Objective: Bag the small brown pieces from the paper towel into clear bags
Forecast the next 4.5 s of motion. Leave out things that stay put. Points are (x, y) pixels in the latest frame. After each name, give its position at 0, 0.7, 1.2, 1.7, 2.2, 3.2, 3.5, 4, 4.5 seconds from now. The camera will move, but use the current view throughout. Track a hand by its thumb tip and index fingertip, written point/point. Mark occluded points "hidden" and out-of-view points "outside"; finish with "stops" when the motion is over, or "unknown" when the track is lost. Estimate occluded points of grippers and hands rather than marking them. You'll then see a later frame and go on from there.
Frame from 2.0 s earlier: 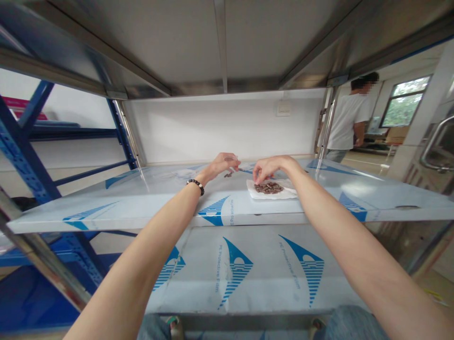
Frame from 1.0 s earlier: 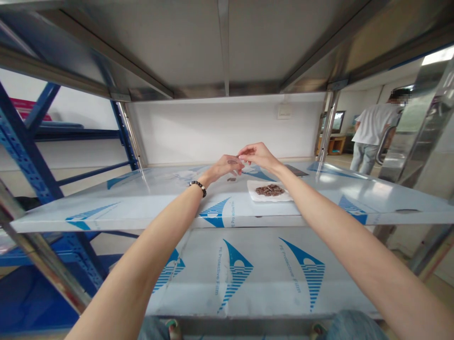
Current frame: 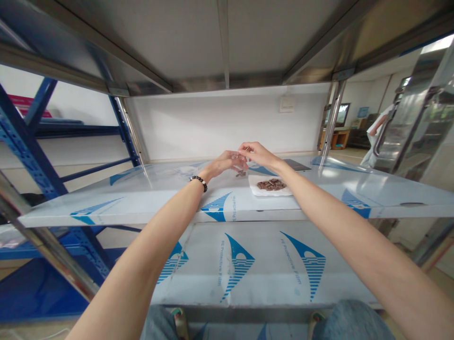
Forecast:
left hand: (246, 163)/(246, 164) (243, 161)/(247, 160) (243, 162)/(248, 160) (244, 159)/(248, 159) (245, 160)/(249, 161) (246, 160)/(245, 162) (246, 163)/(247, 164) (246, 152)/(243, 162) (241, 147)/(239, 154)
right hand: (237, 152)/(240, 156) (262, 187)/(263, 181) (252, 177)/(255, 173) (241, 146)/(248, 147) (239, 151)/(242, 153) (236, 153)/(238, 157) (237, 149)/(242, 154) (240, 151)/(242, 154) (242, 148)/(247, 153)

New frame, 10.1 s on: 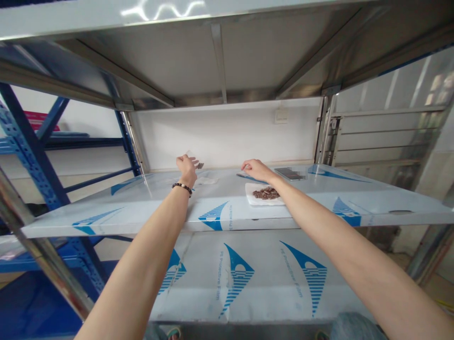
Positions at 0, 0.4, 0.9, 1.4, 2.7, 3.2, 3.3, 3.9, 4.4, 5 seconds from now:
small clear plastic bag: (194, 161) (235, 175) (235, 167) (250, 159) hidden hidden hidden hidden hidden hidden
left hand: (189, 154)/(188, 156) (232, 165)/(230, 166) (228, 160)/(228, 162) (214, 182)/(219, 179) (233, 170)/(236, 159) (236, 170)/(231, 175) (237, 171)/(233, 174) (234, 175)/(237, 175) (235, 175)/(240, 170) (237, 180)/(239, 180)
right hand: (246, 172)/(242, 172) (239, 168)/(240, 169) (237, 172)/(239, 174) (251, 163)/(252, 164) (239, 167)/(240, 168) (237, 163)/(235, 165) (235, 167)/(234, 168) (233, 174)/(229, 176) (239, 179)/(233, 179) (238, 187)/(238, 182)

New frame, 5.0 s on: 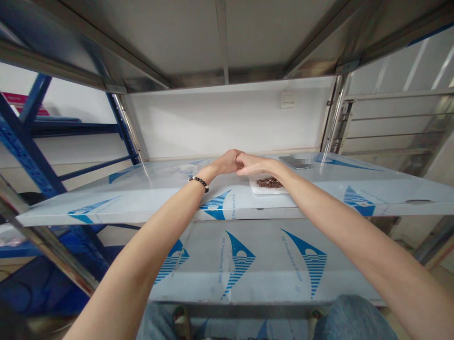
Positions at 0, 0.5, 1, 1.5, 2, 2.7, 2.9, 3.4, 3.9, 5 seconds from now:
left hand: (239, 168)/(242, 167) (228, 166)/(229, 164) (235, 171)/(236, 171) (234, 171)/(237, 171) (235, 171)/(237, 172) (244, 171)/(239, 170) (245, 167)/(239, 168) (240, 168)/(238, 169) (238, 170)/(239, 169) (244, 166)/(240, 167)
right hand: (241, 175)/(241, 170) (251, 173)/(254, 172) (256, 185)/(259, 179) (253, 186)/(257, 179) (251, 185)/(255, 178) (236, 163)/(242, 156) (236, 161)/(241, 155) (253, 173)/(255, 169) (262, 187)/(264, 180) (238, 158)/(244, 154)

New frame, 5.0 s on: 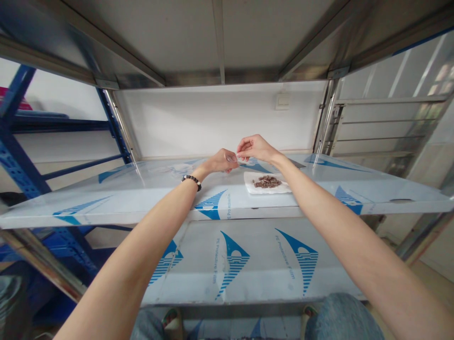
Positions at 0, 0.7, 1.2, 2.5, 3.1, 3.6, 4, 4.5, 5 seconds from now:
small clear plastic bag: (231, 161) (230, 162) (230, 162) (224, 154) (225, 159) (226, 159) (227, 162) stops
left hand: (239, 167)/(235, 167) (238, 167)/(235, 168) (238, 168)/(236, 168) (236, 151)/(232, 149) (240, 154)/(235, 154) (239, 155)/(235, 154) (240, 159)/(238, 159) (245, 164)/(240, 165) (240, 158)/(236, 161)
right hand: (234, 159)/(239, 155) (255, 188)/(257, 183) (252, 186)/(255, 181) (248, 175)/(250, 173) (261, 184)/(270, 176) (262, 185)/(266, 177) (241, 166)/(246, 166) (229, 152)/(234, 152) (251, 185)/(257, 178)

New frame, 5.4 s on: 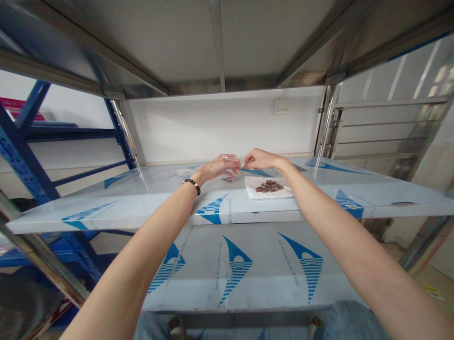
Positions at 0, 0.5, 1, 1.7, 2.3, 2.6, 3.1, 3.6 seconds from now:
small clear plastic bag: (229, 169) (229, 170) (231, 164) (233, 153) (236, 152) (236, 164) (233, 160) (237, 161)
left hand: (242, 167)/(239, 168) (243, 169)/(241, 171) (242, 169)/(243, 165) (244, 166)/(243, 169) (245, 165)/(242, 168) (238, 153)/(236, 160) (233, 147)/(230, 156) (232, 151)/(229, 155)
right hand: (245, 170)/(247, 170) (233, 157)/(235, 158) (235, 158)/(238, 158) (237, 148)/(240, 144) (238, 143)/(242, 139) (240, 154)/(239, 146) (238, 153)/(240, 155) (241, 149)/(244, 151)

